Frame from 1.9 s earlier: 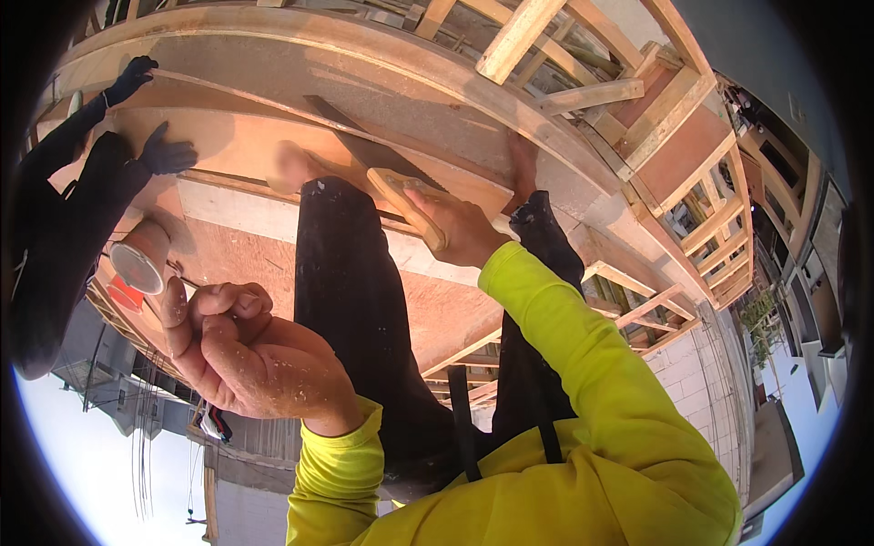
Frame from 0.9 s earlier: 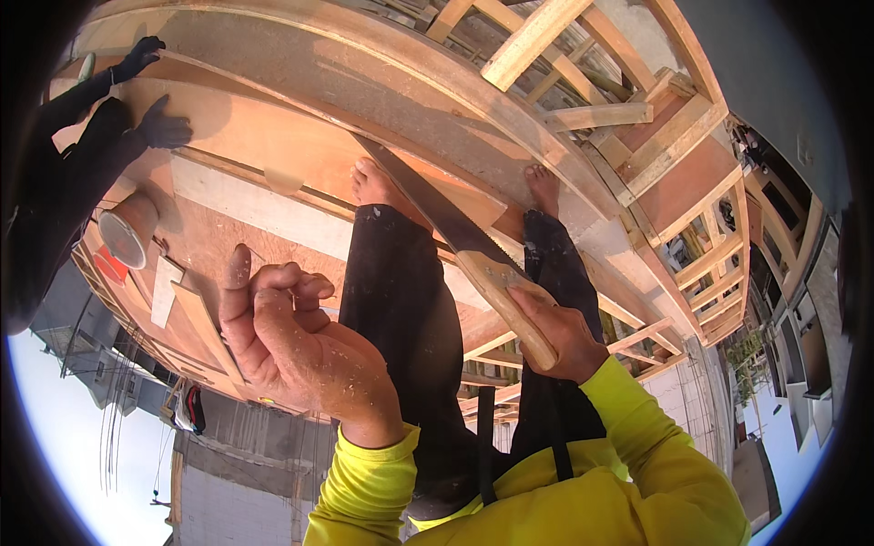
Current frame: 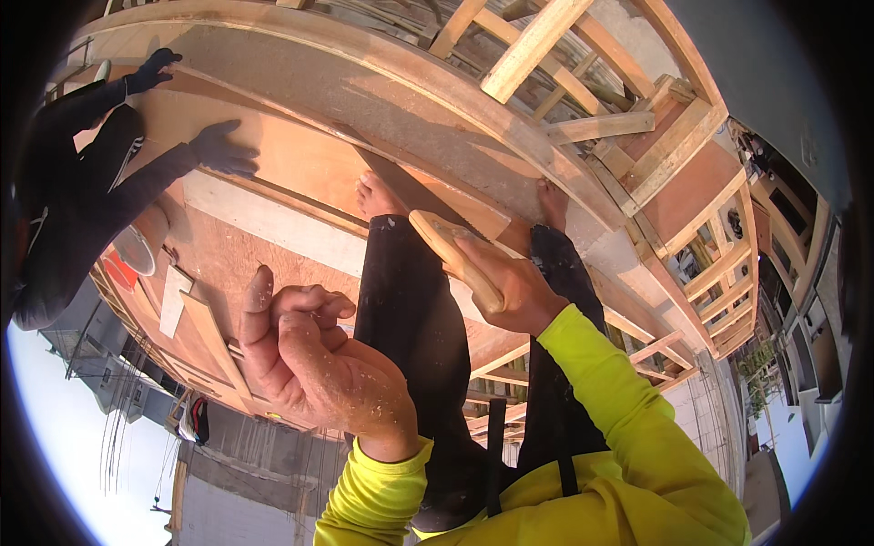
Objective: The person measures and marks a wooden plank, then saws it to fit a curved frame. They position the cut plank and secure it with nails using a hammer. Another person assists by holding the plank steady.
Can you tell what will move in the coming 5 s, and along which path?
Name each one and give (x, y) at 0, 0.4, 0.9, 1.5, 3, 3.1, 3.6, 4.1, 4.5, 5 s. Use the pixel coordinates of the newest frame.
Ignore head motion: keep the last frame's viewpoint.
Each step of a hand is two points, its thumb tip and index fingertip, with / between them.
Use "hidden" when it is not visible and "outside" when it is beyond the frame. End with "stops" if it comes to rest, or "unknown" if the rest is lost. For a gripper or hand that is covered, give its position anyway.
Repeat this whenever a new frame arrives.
hand saw with wooden handle: (417, 201) (398, 174) (414, 190) (481, 252) (504, 261) (468, 222) (451, 198) (449, 194) (494, 233) (473, 211)
left hand: (275, 319)/(256, 270) (299, 326)/(272, 268) (292, 321)/(266, 267) (266, 356)/(231, 305) (270, 386)/(233, 331) (279, 384)/(242, 326) (302, 386)/(265, 328) (303, 381)/(262, 322) (294, 397)/(255, 342) (301, 397)/(265, 341)
right hand: (478, 292)/(466, 239) (456, 262)/(442, 207) (467, 277)/(456, 222) (537, 346)/(530, 296) (563, 349)/(553, 301) (527, 297)/(512, 248) (517, 285)/(501, 240) (519, 270)/(502, 224) (547, 311)/(536, 264) (530, 290)/(515, 245)

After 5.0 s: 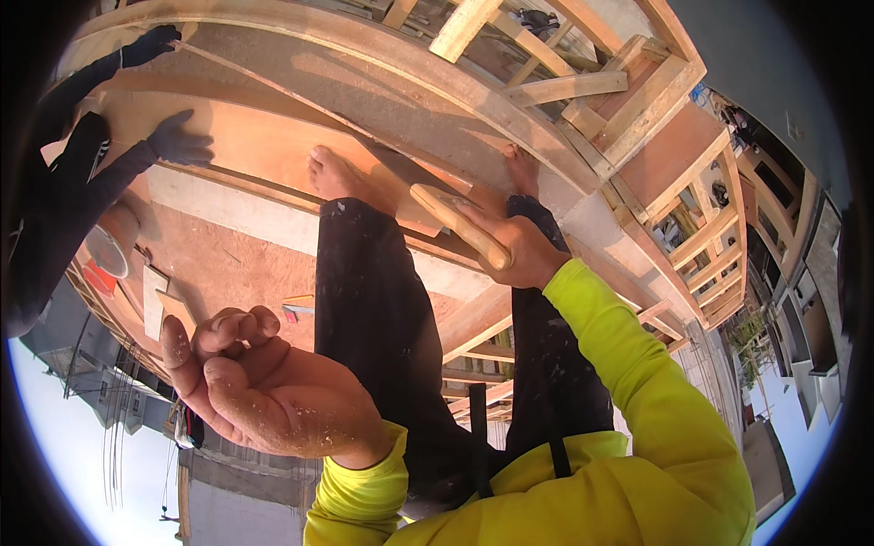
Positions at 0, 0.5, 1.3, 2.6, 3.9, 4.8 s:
hand saw with wooden handle: (414, 180) (400, 165) (457, 217) (472, 221) (451, 205) (439, 200)
left hand: (204, 374)/(168, 316) (205, 346)/(172, 290) (203, 366)/(165, 313) (203, 365)/(172, 311) (213, 350)/(184, 302) (244, 336)/(214, 283)
right hand: (485, 259)/(463, 211) (467, 241)/(450, 193) (518, 292)/(502, 242) (521, 284)/(507, 235) (528, 296)/(507, 237) (509, 276)/(484, 223)

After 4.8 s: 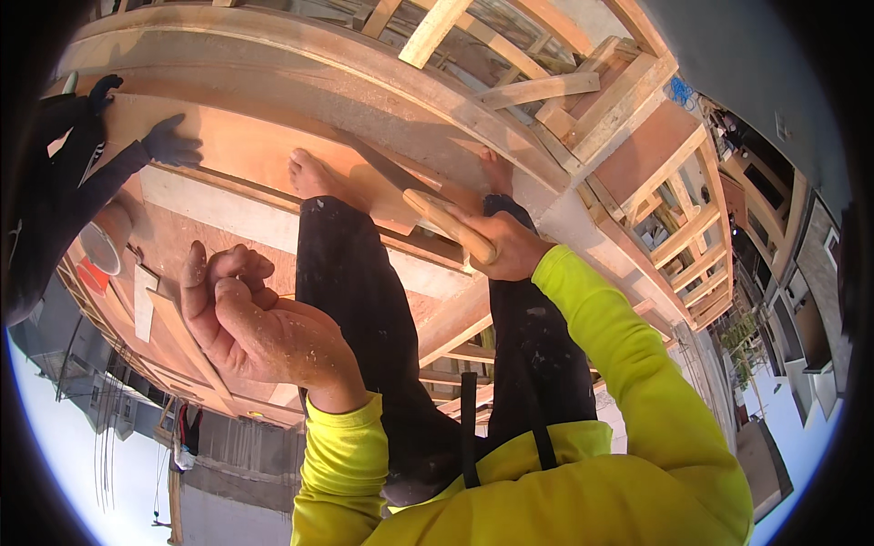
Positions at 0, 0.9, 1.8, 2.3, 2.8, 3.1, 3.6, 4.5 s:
hand saw with wooden handle: (404, 184) (419, 194) (463, 210) (304, 309) (279, 292) (302, 278) stops
reddish plywood plank: (259, 147) (259, 147) (259, 147) (259, 147) (259, 147) (259, 147) (276, 141) (126, 300)
left hand: (215, 291)/(194, 246) (227, 280)/(202, 244) (285, 280)/(268, 259) (387, 341)/(368, 317) (310, 299)/(303, 296) (334, 297)/(325, 299) (422, 271)/(400, 273) (276, 360)/(220, 371)
right hand: (476, 261)/(453, 209) (482, 243)/(460, 199) (529, 254)/(507, 207) (499, 358)/(437, 338) (445, 177)/(420, 146) (452, 150)/(439, 126) (436, 152)/(440, 145) (279, 331)/(255, 286)

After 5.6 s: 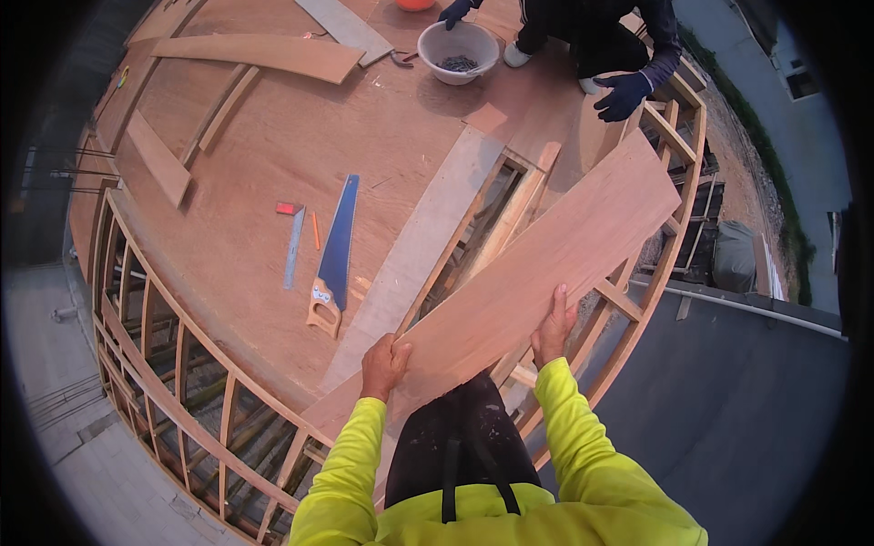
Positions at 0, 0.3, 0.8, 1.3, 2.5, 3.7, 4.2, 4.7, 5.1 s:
reddish plywood plank: (526, 280) (469, 276) (456, 279) (445, 301) (463, 326) (464, 279) (469, 237) stops
left hand: (407, 342)/(397, 340) (415, 342)/(405, 344) (402, 384)/(377, 389) (403, 406)/(391, 420) (440, 424)/(442, 424) (403, 343)/(371, 368) (413, 222)/(367, 230) (423, 230)/(372, 238) (423, 232)/(373, 241)
right hand: (561, 284)/(567, 273) (503, 262)/(512, 258) (491, 259)/(502, 249) (495, 251)/(503, 250) (482, 265)/(490, 274) (450, 318)/(451, 284) (433, 120)/(431, 122) (427, 104)/(419, 88) (422, 85)/(426, 84)

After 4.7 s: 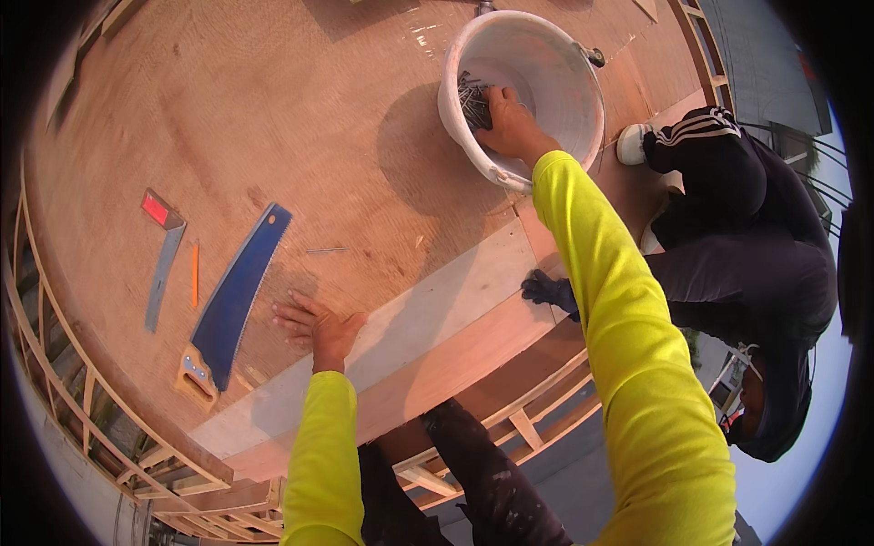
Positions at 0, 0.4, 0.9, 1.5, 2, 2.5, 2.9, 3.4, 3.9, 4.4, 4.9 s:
claw hammer with black and yellow grip: (590, 56) (590, 56) (590, 56) (590, 56) (590, 56) (559, 195) (488, 343) (415, 382) (245, 511) (231, 486) (233, 489)
handful of steel nails: hidden (504, 101) (416, 232) (353, 241) stops
single steel nail: hidden hidden hidden hidden hidden hidden (328, 279) (330, 344) (286, 454) (274, 458) (266, 456)
left hand: (363, 316)/(286, 295) (362, 316)/(286, 298) (362, 312)/(288, 291) (390, 258)/(307, 270) (400, 269)/(314, 279) (402, 250)/(313, 263) (353, 286)/(318, 283) (332, 352)/(322, 354) (286, 456)/(286, 456) (282, 460)/(277, 461) (269, 457)/(269, 458)
right hand: (480, 132)/(485, 96) (501, 107)/(505, 106) (414, 231)/(423, 229) (625, 85)/(616, 78) (569, 67)/(569, 59) (559, 186)/(562, 185) (486, 345)/(488, 332) (452, 351)/(456, 342) (284, 477)/(272, 463) (250, 454)/(240, 442) (253, 461)/(245, 449)

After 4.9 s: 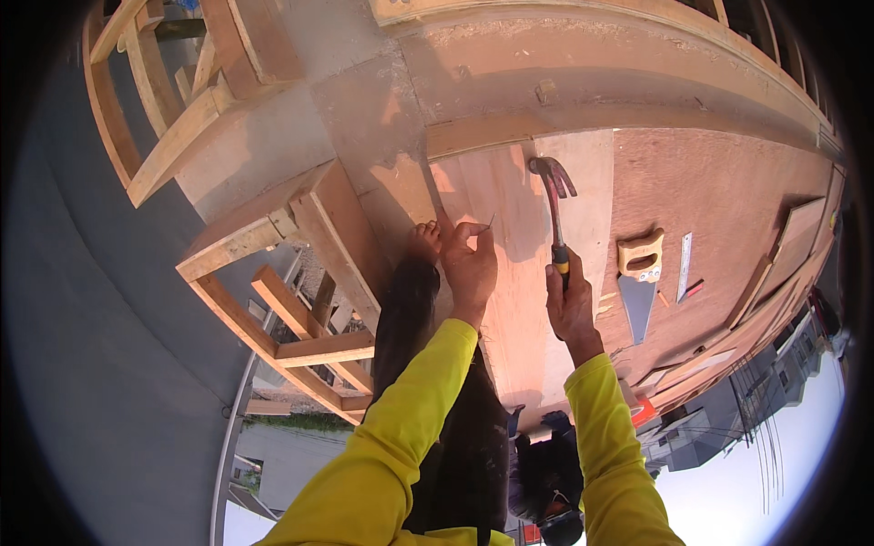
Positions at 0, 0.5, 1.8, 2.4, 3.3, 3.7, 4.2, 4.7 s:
claw hammer with black and yellow grip: (559, 243) (596, 275) (515, 412) (507, 396) (480, 413) (483, 410) (474, 418) (480, 436)
single steel nail: (489, 224) (463, 230) hidden hidden (540, 382) (532, 396) (513, 404) (509, 405)
left hand: (486, 228)/(484, 228) (461, 238)/(459, 235) (474, 228)/(467, 216) (572, 322)/(574, 322) (545, 383)/(544, 381) (535, 397)/(535, 399) (515, 404)/(517, 407) (509, 403)/(515, 412)
right hand: (548, 268)/(555, 248) (519, 279)/(531, 258) (497, 401)/(487, 390) (501, 389)/(491, 378) (481, 404)/(484, 399) (488, 406)/(491, 401) (478, 416)/(478, 410) (476, 423)/(473, 420)

